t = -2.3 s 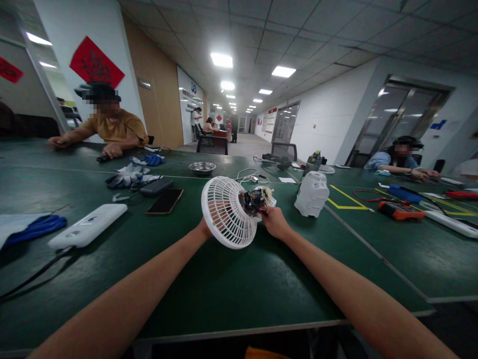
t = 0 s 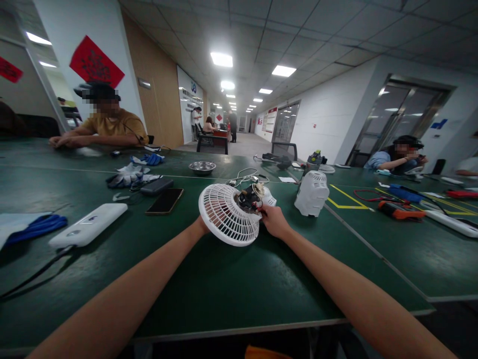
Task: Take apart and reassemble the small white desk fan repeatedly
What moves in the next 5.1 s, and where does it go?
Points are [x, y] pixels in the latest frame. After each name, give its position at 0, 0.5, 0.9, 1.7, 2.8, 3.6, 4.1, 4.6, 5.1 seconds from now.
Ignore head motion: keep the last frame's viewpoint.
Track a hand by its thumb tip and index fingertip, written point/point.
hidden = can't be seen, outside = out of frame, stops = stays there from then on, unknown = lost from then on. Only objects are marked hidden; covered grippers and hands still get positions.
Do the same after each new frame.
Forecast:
white fan grille with motor: [230, 213] [230, 217] [229, 223] [230, 224] [231, 226] [230, 229] [230, 229] [230, 229] [239, 227]
white domed motor cover: [267, 197] [267, 197] [267, 197] [263, 198] [240, 201] [243, 204] [242, 204] [243, 205] [246, 204]
left hand: [230, 211]/[234, 205] [224, 217]/[227, 209] [198, 204]/[195, 207] [217, 199]/[212, 211] [216, 199]/[212, 209] [236, 218]/[233, 201] [235, 218]/[233, 204] [234, 222]/[234, 204] [240, 226]/[239, 184]
right hand: [261, 214]/[255, 213] [261, 213]/[255, 213] [258, 213]/[255, 215] [264, 208]/[272, 190] [249, 216]/[253, 189] [252, 215]/[252, 189] [249, 219]/[251, 193] [248, 221]/[250, 191] [257, 222]/[252, 191]

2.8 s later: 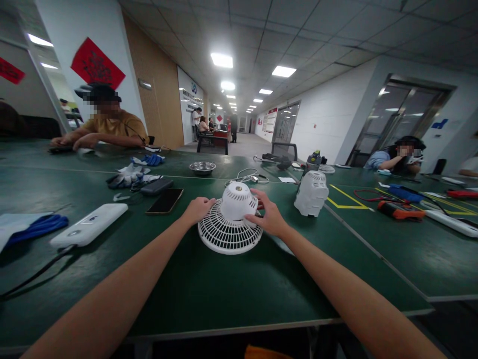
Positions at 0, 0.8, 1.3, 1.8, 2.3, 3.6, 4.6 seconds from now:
white fan grille with motor: [230, 226] [229, 229] [229, 229] [229, 229] [239, 227] [238, 225] [237, 216]
white domed motor cover: [238, 200] [241, 203] [241, 204] [241, 204] [244, 204] [245, 204] [252, 198]
left hand: [215, 199]/[211, 209] [235, 218]/[232, 201] [234, 218]/[233, 204] [233, 221]/[233, 204] [239, 226]/[238, 184] [238, 220]/[237, 186] [213, 193]/[214, 207]
right hand: [248, 215]/[252, 189] [251, 214]/[251, 189] [248, 219]/[250, 193] [247, 220]/[250, 191] [256, 222]/[251, 191] [259, 221]/[252, 190] [254, 217]/[265, 185]

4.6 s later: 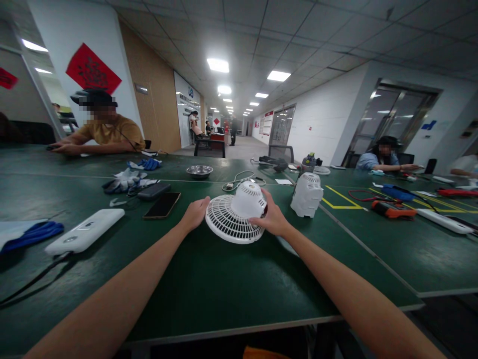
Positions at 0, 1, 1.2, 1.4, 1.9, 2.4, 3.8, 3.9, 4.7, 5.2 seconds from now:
white fan grille with motor: [235, 218] [239, 211] [236, 209] [229, 207] stops
white domed motor cover: [249, 200] [270, 195] [275, 198] [274, 200] [276, 204] [276, 204] hidden hidden [264, 201] [262, 199]
white fan base housing: [306, 195] [306, 195] [306, 195] [306, 195] [306, 193] [296, 180] [302, 189] [302, 188] [301, 195] [301, 195]
left hand: [210, 197]/[211, 210] [224, 203]/[222, 202] [222, 202]/[218, 203] [217, 202]/[212, 202] stops
right hand: [251, 219]/[261, 187] [264, 203]/[274, 189] [272, 207]/[281, 191] [275, 203]/[281, 189] [298, 201]/[317, 194] [287, 186]/[310, 181] [303, 189]/[319, 179] [303, 189]/[320, 178] [261, 211]/[272, 202] [254, 203]/[246, 211]

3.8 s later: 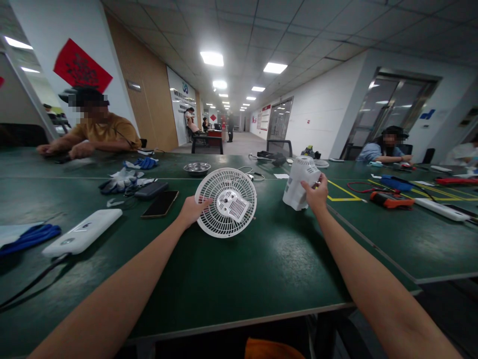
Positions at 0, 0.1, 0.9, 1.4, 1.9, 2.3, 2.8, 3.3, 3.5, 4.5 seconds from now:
white fan grille with motor: [226, 202] [226, 203] [226, 203] [226, 203] [228, 197] [225, 221] stops
left hand: [213, 199]/[210, 200] [212, 199]/[210, 200] [213, 200]/[211, 200] [213, 199]/[211, 200] [195, 186]/[209, 199] [211, 196]/[211, 206] [214, 200]/[212, 210] stops
right hand: [302, 182]/[318, 172] [302, 182]/[319, 171] [260, 206]/[271, 196] [252, 198]/[245, 207] [251, 199]/[250, 196] [246, 220]/[249, 205] [260, 202]/[263, 187] [262, 202]/[270, 189] [271, 191]/[270, 193] [273, 195]/[267, 194]

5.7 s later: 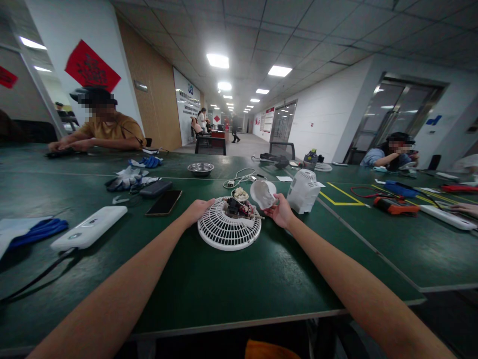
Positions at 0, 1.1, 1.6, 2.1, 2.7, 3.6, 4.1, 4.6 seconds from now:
white domed motor cover: [264, 194] [239, 199] stops
left hand: [216, 200]/[215, 211] [217, 200]/[214, 210] [232, 208]/[232, 200] [232, 213]/[230, 199] [233, 214]/[231, 201] [230, 214]/[232, 199] [237, 222]/[236, 185] [237, 222]/[236, 187]
right hand: [275, 196]/[270, 197] [250, 213]/[250, 193] [251, 214]/[252, 190] [251, 213]/[253, 190] [248, 215]/[251, 187] [245, 221]/[250, 186] [254, 220]/[249, 187] [253, 222]/[247, 189]

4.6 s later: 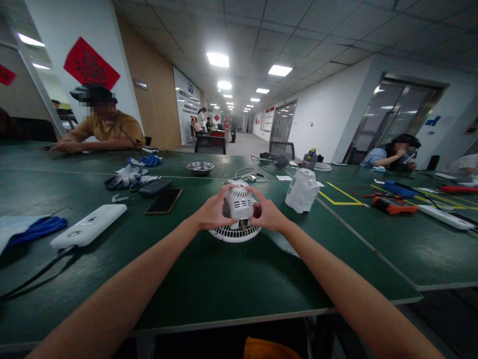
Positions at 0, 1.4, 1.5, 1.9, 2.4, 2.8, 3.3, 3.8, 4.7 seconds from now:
white fan grille with motor: [235, 223] [238, 219] [238, 219] [236, 216] [236, 201] [237, 199] [237, 203] [238, 204] [227, 200]
white domed motor cover: [240, 201] [243, 198] [243, 198] [244, 197] [252, 186] [252, 192] [255, 195] [261, 196] [278, 199]
left hand: [236, 220]/[236, 186] [238, 213]/[236, 184] [238, 213]/[236, 185] [221, 195]/[218, 192] [204, 182]/[212, 187] [223, 197]/[223, 197] [224, 200]/[222, 202] [225, 199]/[223, 201] [216, 198]/[213, 198]
right hand: [253, 220]/[247, 188] [246, 206]/[246, 185] [247, 206]/[246, 185] [247, 214]/[255, 182] [255, 198]/[258, 189] [259, 195]/[247, 201] [255, 199]/[246, 204] [267, 192]/[271, 190] [301, 191]/[320, 181]

